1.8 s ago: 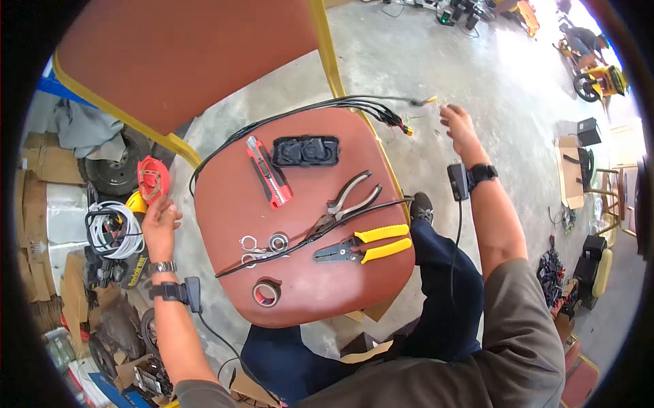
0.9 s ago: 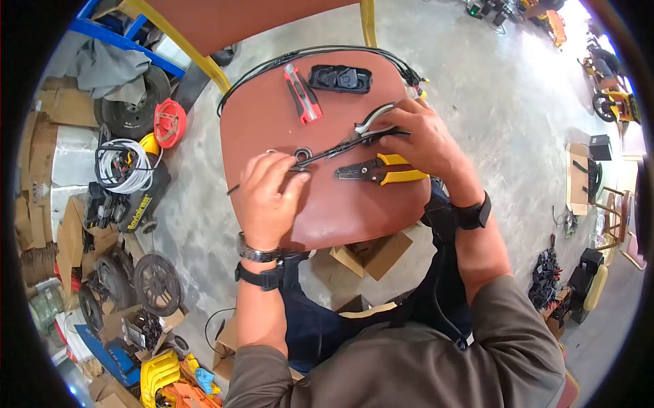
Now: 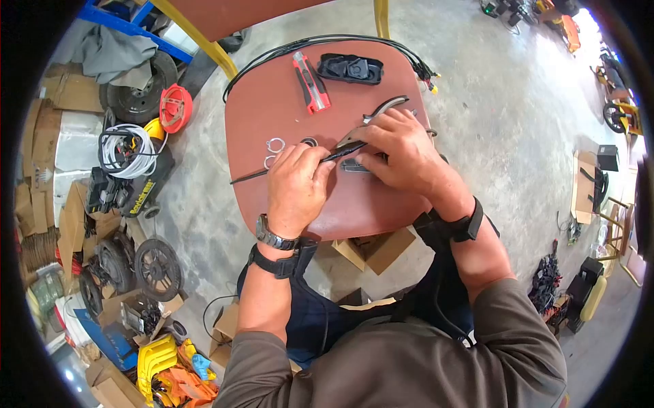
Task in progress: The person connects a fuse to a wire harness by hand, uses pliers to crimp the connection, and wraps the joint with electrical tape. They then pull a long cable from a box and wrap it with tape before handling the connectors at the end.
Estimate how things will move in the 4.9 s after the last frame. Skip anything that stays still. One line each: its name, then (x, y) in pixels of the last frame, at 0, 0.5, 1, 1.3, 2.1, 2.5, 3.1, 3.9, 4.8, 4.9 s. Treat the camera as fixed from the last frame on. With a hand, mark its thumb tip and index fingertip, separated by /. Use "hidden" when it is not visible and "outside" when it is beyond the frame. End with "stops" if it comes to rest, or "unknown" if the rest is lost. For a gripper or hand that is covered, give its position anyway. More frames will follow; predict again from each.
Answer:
black cable with taped joint: (339, 153) (343, 162) (343, 169) (344, 162) (320, 147) (325, 143) (322, 138) (313, 133) stops
left hand: (328, 162)/(325, 155) (336, 169)/(332, 164) (336, 179)/(331, 177) (336, 173)/(328, 170) (278, 164)/(271, 161) (280, 162)/(266, 172) (280, 159)/(264, 174) (246, 141)/(234, 148) (254, 146)/(244, 146) (254, 147)/(244, 149)
right hand: (369, 153)/(361, 136) (357, 165)/(356, 155) (355, 174)/(354, 160) (355, 169)/(361, 157) (374, 137)/(378, 130) (377, 139)/(388, 134) (377, 134)/(388, 132) (391, 138)/(388, 129) (392, 130)/(396, 126) (395, 129)/(397, 126)

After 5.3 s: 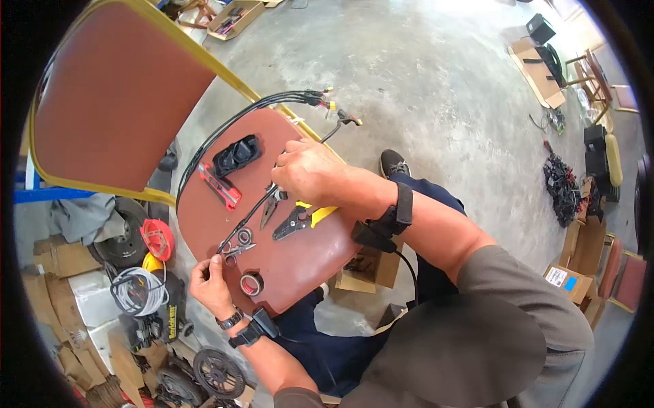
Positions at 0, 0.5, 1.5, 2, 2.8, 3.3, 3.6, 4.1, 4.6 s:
black cable with taped joint: (248, 216) (245, 214) (241, 214) (241, 214) (226, 228) (214, 219) (202, 228) (224, 198) (184, 145)
left hand: (216, 256)/(213, 262) (213, 254)/(213, 260) (214, 254)/(214, 259) (214, 255)/(213, 259) (205, 263)/(199, 265) (195, 268)/(191, 270) (192, 279)/(187, 280) (185, 276)/(182, 280) (141, 243)/(140, 239)
right hand: (290, 188)/(288, 182) (290, 188)/(290, 182) (281, 185)/(288, 178) (282, 185)/(287, 178) (271, 181)/(268, 176) (266, 159)/(266, 153) (256, 136)/(262, 127) (324, 91)/(327, 87) (276, 54)/(271, 51)

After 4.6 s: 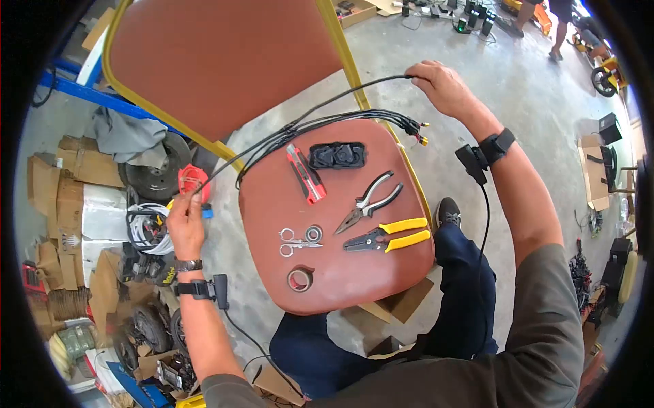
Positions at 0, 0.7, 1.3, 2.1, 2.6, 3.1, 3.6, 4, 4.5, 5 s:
black cable with taped joint: (294, 122) (307, 125) hidden hidden hidden hidden hidden hidden hidden hidden
left hand: (197, 196)/(196, 191) (225, 198)/(218, 189) (342, 339)/(341, 323) (394, 343)/(391, 337) (397, 346)/(392, 339) (397, 344)/(394, 338) (402, 339)/(398, 335) (396, 350)/(393, 346) (399, 347)/(394, 342) (401, 344)/(396, 339)
right hand: (416, 80)/(411, 74) (411, 116)/(407, 112) (448, 291)/(442, 285) (410, 339)/(409, 334) (406, 341)/(407, 335) (403, 344)/(405, 336) (407, 337)/(408, 331) (404, 328)/(404, 327) (404, 330)/(404, 329) (401, 334)/(400, 332)

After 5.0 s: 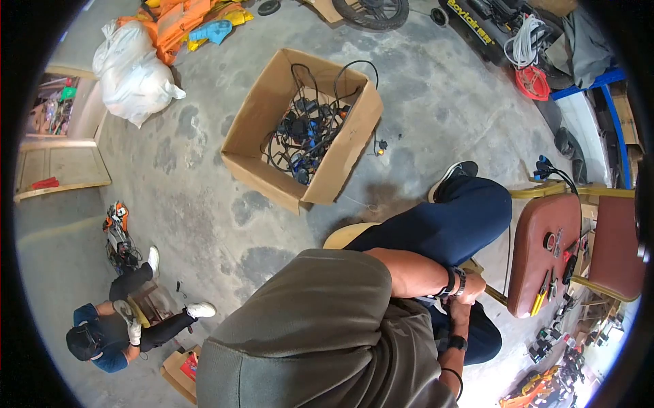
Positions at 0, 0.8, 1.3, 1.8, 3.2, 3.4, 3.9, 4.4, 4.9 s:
black cable with blue and yellow connectors: (345, 65) (345, 65) (345, 65) (345, 65) (345, 65) (345, 65) (345, 65) (338, 62) (347, 29)
large cardboard box of cables: (302, 129) (302, 129) (302, 129) (302, 129) (310, 138) stops
left hand: (470, 303)/(470, 296) (290, 126)/(288, 133) (292, 167)/(295, 163) (291, 148)/(284, 157) (358, 171)/(344, 174) (350, 167)/(335, 178) (322, 117)/(318, 125) (347, 94)/(334, 88) (346, 54)/(348, 58)

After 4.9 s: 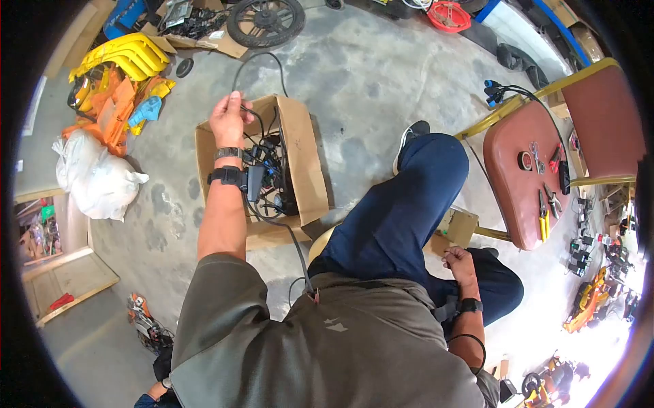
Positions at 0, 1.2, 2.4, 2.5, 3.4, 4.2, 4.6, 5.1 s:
black cable with blue and yellow connectors: (245, 61) hidden (606, 242) (577, 242) (577, 304) (583, 299) (582, 291) (600, 262)
right hand: (447, 254)/(444, 252) (558, 269)/(570, 261) (495, 261)/(490, 250) (510, 266)/(506, 255) (513, 273)/(515, 253) (513, 277)/(502, 273) (515, 277)/(503, 271) (510, 278)/(502, 276)

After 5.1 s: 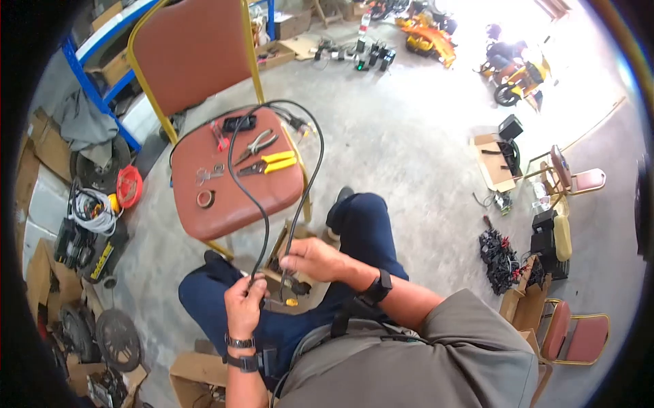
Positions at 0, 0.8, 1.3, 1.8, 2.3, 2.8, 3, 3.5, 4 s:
black cable with blue and yellow connectors: (278, 101) (305, 119) (286, 139) (294, 159) (310, 181) (295, 203) (347, 193) (313, 156) (306, 108)
left hand: (261, 282)/(264, 278) (286, 291)/(286, 287) (279, 300)/(276, 306) (279, 303)/(278, 306) (266, 324)/(255, 331) (279, 325)/(267, 327) (243, 332)/(233, 334) (216, 252)/(216, 251) (222, 217)/(220, 214)
right hand: (282, 262)/(286, 264) (281, 251)/(279, 246) (310, 140)/(305, 142) (315, 154)/(314, 162) (319, 188)/(325, 192) (310, 216)/(309, 208) (345, 177)/(338, 171) (333, 140)/(330, 151) (342, 100)/(328, 113)

